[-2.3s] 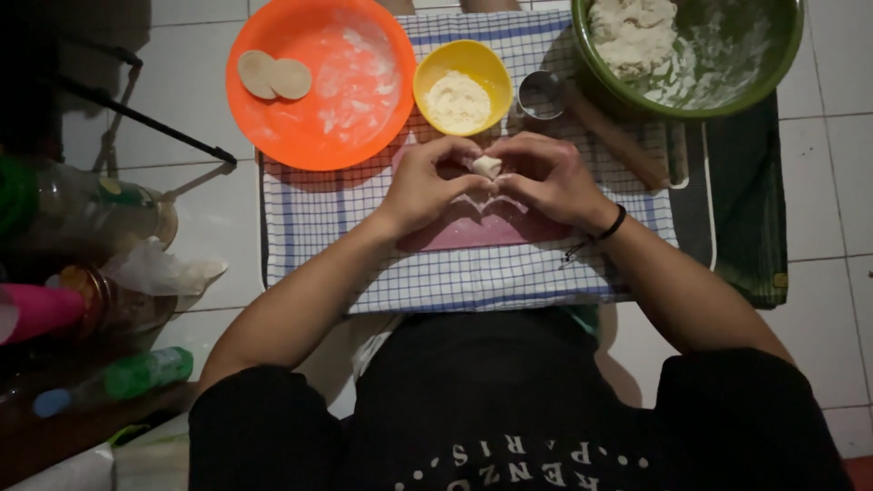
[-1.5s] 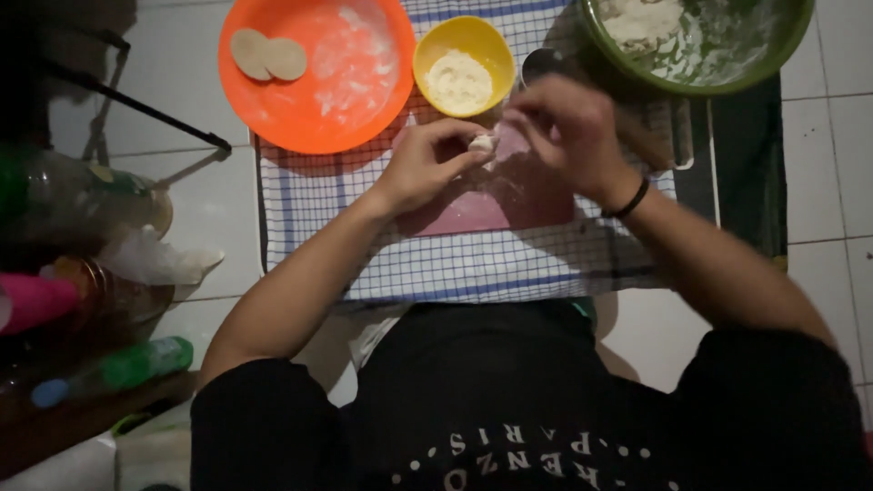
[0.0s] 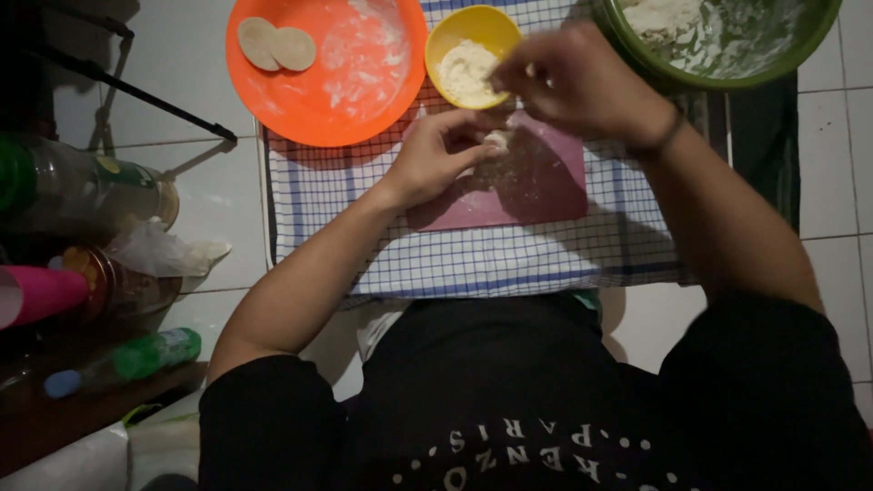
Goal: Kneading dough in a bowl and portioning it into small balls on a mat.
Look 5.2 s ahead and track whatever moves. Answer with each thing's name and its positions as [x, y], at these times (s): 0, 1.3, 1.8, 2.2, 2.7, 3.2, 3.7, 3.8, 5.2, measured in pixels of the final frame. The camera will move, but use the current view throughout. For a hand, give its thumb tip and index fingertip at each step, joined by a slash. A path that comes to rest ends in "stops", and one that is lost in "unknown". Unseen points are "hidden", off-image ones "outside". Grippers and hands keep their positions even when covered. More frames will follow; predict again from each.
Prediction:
small piece of dough: [496, 140] [514, 137] [511, 143] [509, 142] [513, 140] [518, 131] [507, 152] [508, 150] [515, 134]
left hand: [494, 155]/[497, 133] [487, 121]/[494, 116] [485, 121]/[493, 113] [482, 117]/[486, 102] [448, 124]/[449, 118] [372, 127]/[369, 122] [489, 86]/[501, 69] [528, 86]/[535, 72] [474, 122]/[484, 118]
right hand: [502, 87]/[493, 81] [509, 151]/[499, 125] [507, 150]/[495, 126] [509, 150]/[494, 129] [504, 154]/[495, 146] [511, 139]/[497, 137] [507, 156]/[489, 152] [509, 157]/[494, 163] [512, 145]/[492, 115]

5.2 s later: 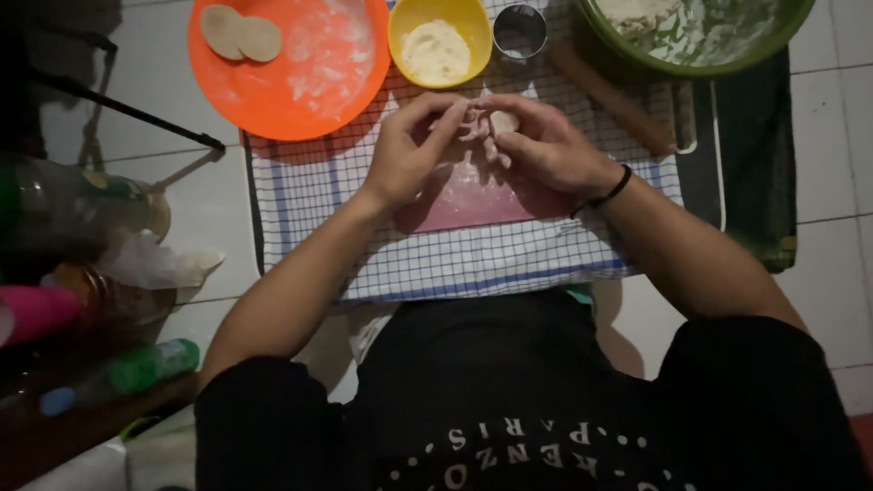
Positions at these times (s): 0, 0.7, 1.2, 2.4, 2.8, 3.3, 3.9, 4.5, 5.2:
small piece of dough: [502, 123] [498, 127] [507, 144] [496, 130] [484, 134] [489, 141] [490, 122] [481, 137] [488, 129]
left hand: [460, 111]/[470, 107] [477, 117]/[481, 107] [465, 112]/[475, 107] [479, 139]/[486, 106] [476, 134]/[483, 123] [476, 142]/[483, 134] [477, 137]/[481, 139] [483, 148]/[482, 115] [471, 135]/[471, 130]
right hand: [499, 134]/[478, 104] [508, 120]/[485, 117] [499, 151]/[486, 139] [496, 143]/[493, 109] [491, 162]/[487, 120] [495, 143]/[501, 134] [489, 143]/[491, 110] [475, 166]/[473, 126] [494, 141]/[485, 113]

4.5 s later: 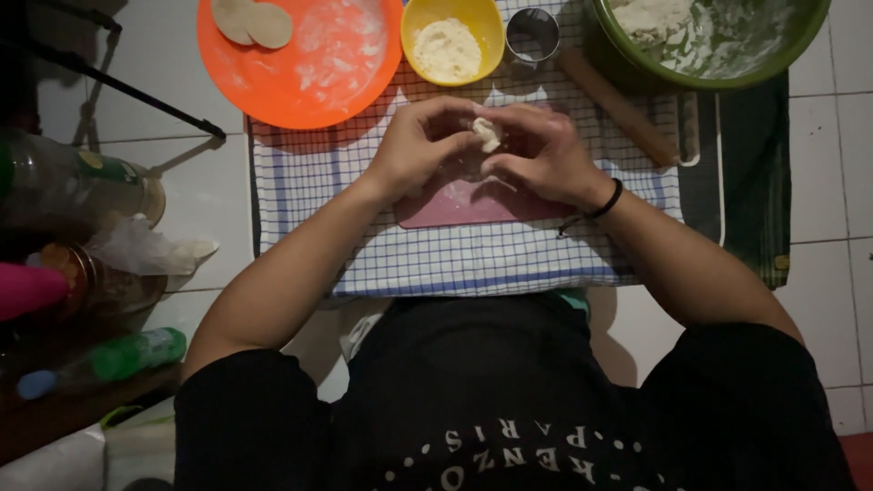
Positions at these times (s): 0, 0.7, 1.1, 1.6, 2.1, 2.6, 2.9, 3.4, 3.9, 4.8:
small piece of dough: [486, 134] [493, 126] [483, 131] [492, 139] [485, 131] [488, 129] [504, 111] [510, 121] [508, 128] [518, 111]
left hand: [487, 145]/[487, 112] [476, 131]/[476, 126] [484, 140]/[481, 109] [487, 139]/[481, 134] [479, 141]/[483, 115] [474, 119]/[482, 134] [470, 108]/[484, 118] [466, 103]/[476, 105] stops
right hand: [479, 163]/[478, 122] [498, 138]/[491, 110] [481, 153]/[480, 111] [480, 149]/[477, 130] [500, 134]/[499, 114] [491, 148]/[483, 115] [504, 131]/[499, 99] [511, 116]/[489, 108] [500, 132]/[484, 120] [515, 117]/[495, 120]

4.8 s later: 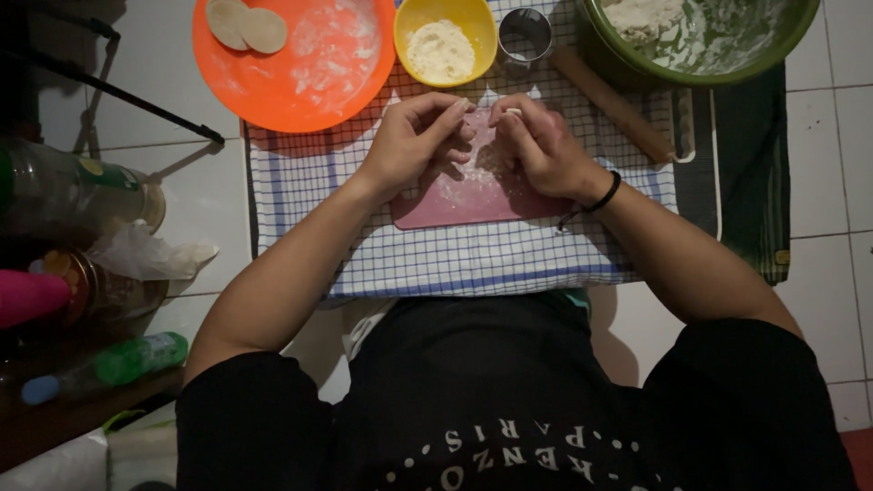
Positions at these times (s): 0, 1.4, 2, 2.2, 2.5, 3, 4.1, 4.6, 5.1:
small piece of dough: [511, 115] [506, 116] [507, 125] [501, 106] [507, 117] [500, 108] [504, 131] [503, 122] [511, 119]
right hand: [508, 120]/[489, 124] [497, 136]/[482, 105] [502, 132]/[492, 137] [507, 121]/[482, 91] [503, 128]/[484, 93] [507, 123]/[481, 89] [503, 133]/[492, 126] [497, 144]/[488, 113] [511, 121]/[497, 121]

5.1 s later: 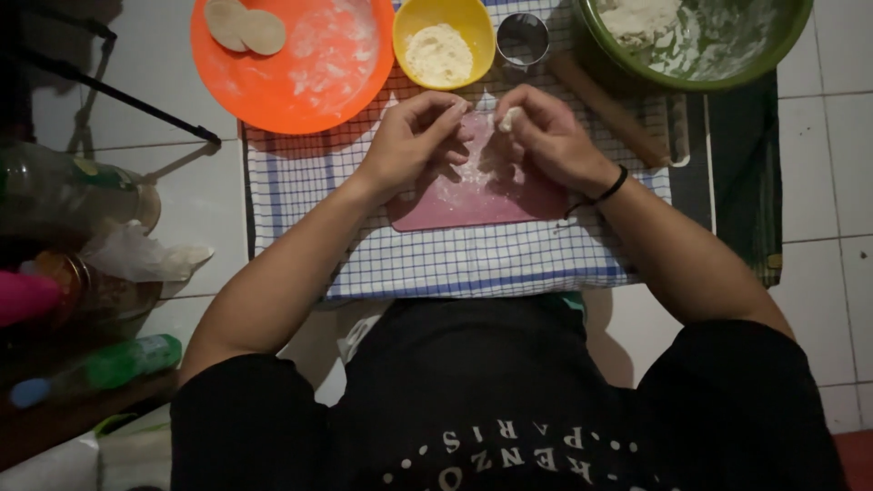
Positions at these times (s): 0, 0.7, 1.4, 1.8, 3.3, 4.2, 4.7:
small piece of dough: [510, 119] [505, 122] [499, 130] [500, 123] [503, 128] [498, 134] [497, 136]
right hand: [511, 121]/[497, 121] [499, 138]/[486, 107] [492, 136]/[475, 116] [501, 122]/[484, 101] [499, 137]/[481, 128] [493, 141]/[476, 115] [488, 147]/[470, 129]

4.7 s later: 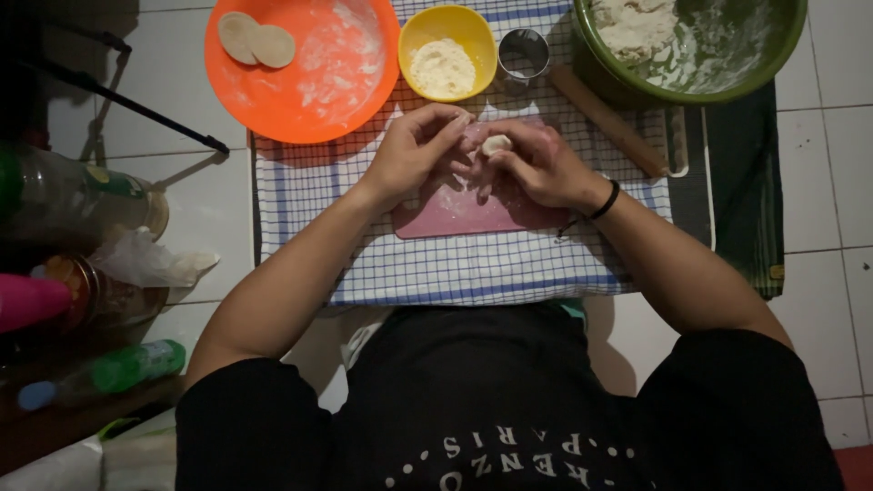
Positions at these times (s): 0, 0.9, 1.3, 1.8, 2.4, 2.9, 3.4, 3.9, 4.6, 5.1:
small piece of dough: [496, 145] [500, 136] [489, 149] [486, 152] [477, 147] [474, 145] [481, 137] [483, 147] [481, 150] [479, 135]
left hand: [461, 118]/[468, 115] [458, 117]/[466, 115] [460, 123]/[464, 115] [476, 152]/[475, 124] [482, 167]/[482, 123] [483, 153]/[480, 136] [484, 142]/[485, 128] [483, 163]/[487, 133] [487, 166]/[488, 137] [478, 147]/[473, 133]
right hand: [488, 155]/[470, 138] [488, 149]/[471, 110] [480, 153]/[472, 119] [481, 167]/[491, 133] [478, 158]/[480, 135] [475, 164]/[479, 128] [481, 152]/[482, 140] [486, 145]/[478, 142] [481, 153]/[481, 153] [478, 152]/[479, 110]

